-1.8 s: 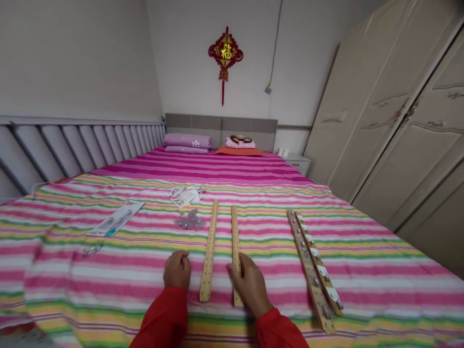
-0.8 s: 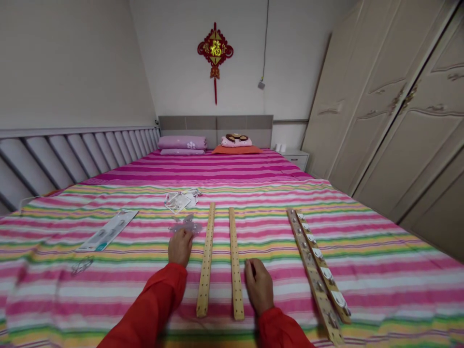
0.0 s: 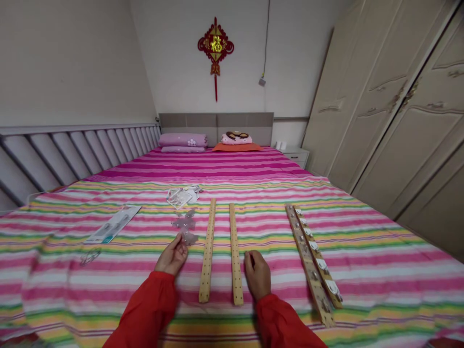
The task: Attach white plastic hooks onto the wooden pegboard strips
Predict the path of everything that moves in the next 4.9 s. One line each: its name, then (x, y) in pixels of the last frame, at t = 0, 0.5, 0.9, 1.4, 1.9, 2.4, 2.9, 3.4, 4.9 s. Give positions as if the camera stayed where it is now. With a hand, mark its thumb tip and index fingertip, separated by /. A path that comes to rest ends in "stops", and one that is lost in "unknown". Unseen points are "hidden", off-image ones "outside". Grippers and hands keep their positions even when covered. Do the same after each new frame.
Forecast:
translucent adhesive hook: (183, 236) (208, 257) (231, 273) (235, 282) (246, 281) (241, 282) (238, 285) (237, 285) (243, 293)
left hand: (182, 238)/(181, 235) (202, 263)/(201, 259) (225, 279)/(223, 275) (233, 288)/(229, 284) (236, 288)/(233, 289) (238, 285)/(233, 286) (237, 288)/(233, 291) (237, 289)/(233, 293) (247, 278)/(241, 283)
right hand: (247, 253)/(246, 260) (249, 255)/(248, 259) (239, 280)/(238, 278) (242, 280)/(241, 277) (254, 270)/(255, 280) (246, 268)/(245, 272) (241, 275)/(244, 280) (240, 275)/(243, 280) (246, 290)/(248, 298)

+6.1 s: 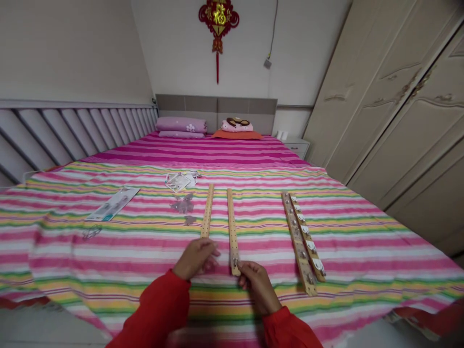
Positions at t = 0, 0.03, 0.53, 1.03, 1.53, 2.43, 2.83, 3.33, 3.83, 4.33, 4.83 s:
translucent adhesive hook: hidden hidden hidden hidden (182, 211) (235, 238) (234, 241) (234, 240) (234, 242) stops
left hand: (220, 242)/(217, 249) (215, 237)/(212, 242) (189, 220)/(194, 216) unknown
right hand: (237, 261)/(236, 268) (239, 261)/(237, 268) (248, 255)/(248, 265) (246, 256)/(246, 264) (244, 254)/(244, 262) (240, 239)/(241, 243) (240, 240)/(241, 244) (239, 240)/(240, 243) (238, 241)/(239, 244) (239, 243)/(234, 234) (237, 243)/(233, 231)

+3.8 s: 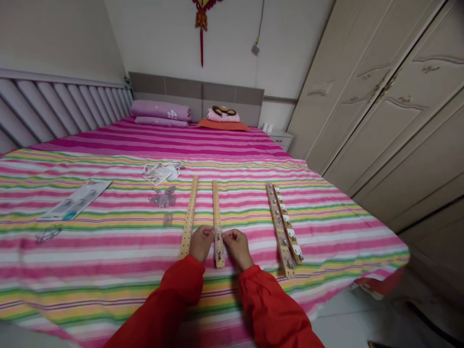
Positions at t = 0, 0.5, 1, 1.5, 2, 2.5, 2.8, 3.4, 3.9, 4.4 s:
translucent adhesive hook: (167, 219) (167, 219) (167, 219) (167, 219) (167, 219) (165, 219) (172, 223) (204, 235) (219, 217) (217, 218)
left hand: (215, 230)/(213, 230) (215, 234)/(218, 228) (215, 235)/(221, 226) (214, 236)/(219, 228) (179, 226)/(181, 220) (164, 228)/(167, 220) (173, 227)/(170, 221) (202, 227)/(204, 223) (219, 213)/(217, 210) (217, 214)/(214, 214)
right hand: (223, 234)/(224, 237) (224, 236)/(219, 227) (222, 236)/(218, 224) (223, 238)/(218, 228) (229, 235)/(228, 227) (229, 236)/(228, 231) (229, 235)/(228, 232) (219, 234)/(217, 231) (222, 217)/(223, 218) (220, 218)/(220, 218)

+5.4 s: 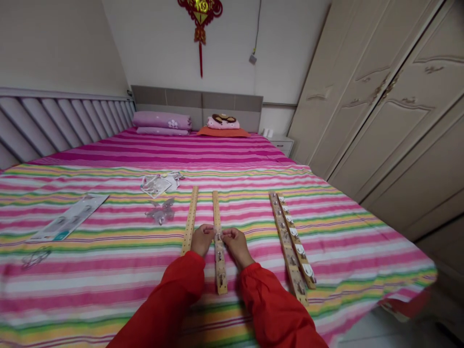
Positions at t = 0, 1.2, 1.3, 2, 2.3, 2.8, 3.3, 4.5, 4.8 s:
left hand: (218, 230)/(215, 229) (219, 240)/(224, 229) (219, 243)/(225, 228) (219, 247)/(220, 230) (220, 250)/(223, 230) (220, 260)/(220, 228) (220, 261)/(220, 228) (173, 225)/(169, 223) (166, 223)/(160, 224)
right hand: (222, 236)/(222, 233) (223, 240)/(217, 227) (222, 243)/(217, 227) (220, 245)/(217, 227) (221, 245)/(217, 228) (220, 245)/(217, 227) (214, 247)/(215, 226) (227, 234)/(224, 224) (227, 233)/(225, 227)

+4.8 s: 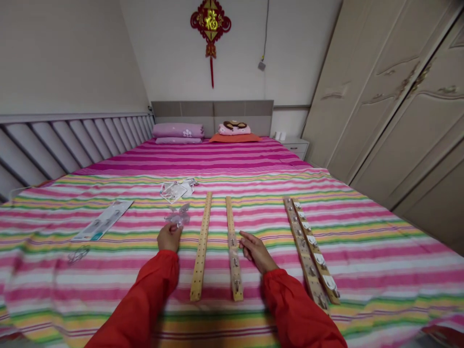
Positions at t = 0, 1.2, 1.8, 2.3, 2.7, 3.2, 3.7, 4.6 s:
translucent adhesive hook: (176, 225) (228, 236) (234, 241) (237, 238) (237, 236) (232, 224) (232, 225) (231, 228)
left hand: (183, 226)/(178, 227) (226, 237)/(223, 234) (232, 236)/(229, 237) (240, 250)/(242, 251) (234, 232)/(233, 231) (233, 221)/(229, 222) (230, 224)/(228, 225) (229, 227)/(231, 221)
right hand: (241, 238)/(239, 232) (230, 245)/(234, 240) (242, 239)/(242, 239) (242, 233)/(240, 241) (243, 230)/(242, 233) (237, 221)/(237, 220) (235, 224)/(236, 223) (235, 226)/(228, 221)

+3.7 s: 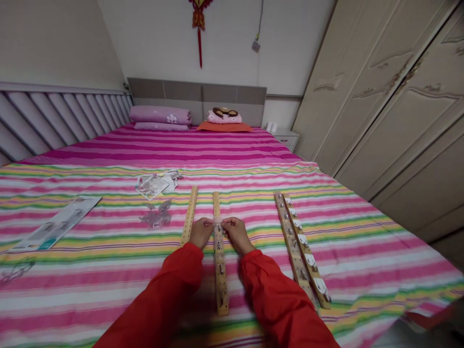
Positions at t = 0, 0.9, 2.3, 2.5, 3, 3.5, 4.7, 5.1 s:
wooden pegboard strip: (219, 246) (219, 246) (220, 250) (221, 260) (222, 269) stops
translucent adhesive hook: (223, 297) (223, 297) (219, 306) (223, 324) (227, 340) stops
translucent adhesive hook: (220, 268) (220, 268) (219, 275) (222, 286) (224, 302) stops
translucent adhesive hook: (219, 245) (219, 245) (220, 250) (221, 260) (222, 272) stops
translucent adhesive hook: (218, 225) (217, 228) (220, 232) (221, 239) (221, 248) stops
translucent adhesive hook: hidden hidden hidden hidden hidden (146, 226) (223, 272) (223, 289)
left hand: (217, 224)/(214, 224) (215, 227)/(218, 220) (223, 238)/(225, 236) (224, 247)/(227, 245) (177, 231)/(179, 225) (154, 227)/(151, 229) (214, 286)/(221, 287) (217, 294)/(217, 294)
right hand: (222, 224)/(223, 223) (222, 226)/(214, 220) (222, 238)/(218, 238) (222, 247)/(218, 246) (226, 254)/(223, 249) (227, 253)/(225, 248) (229, 250)/(220, 251) (228, 286)/(221, 280)

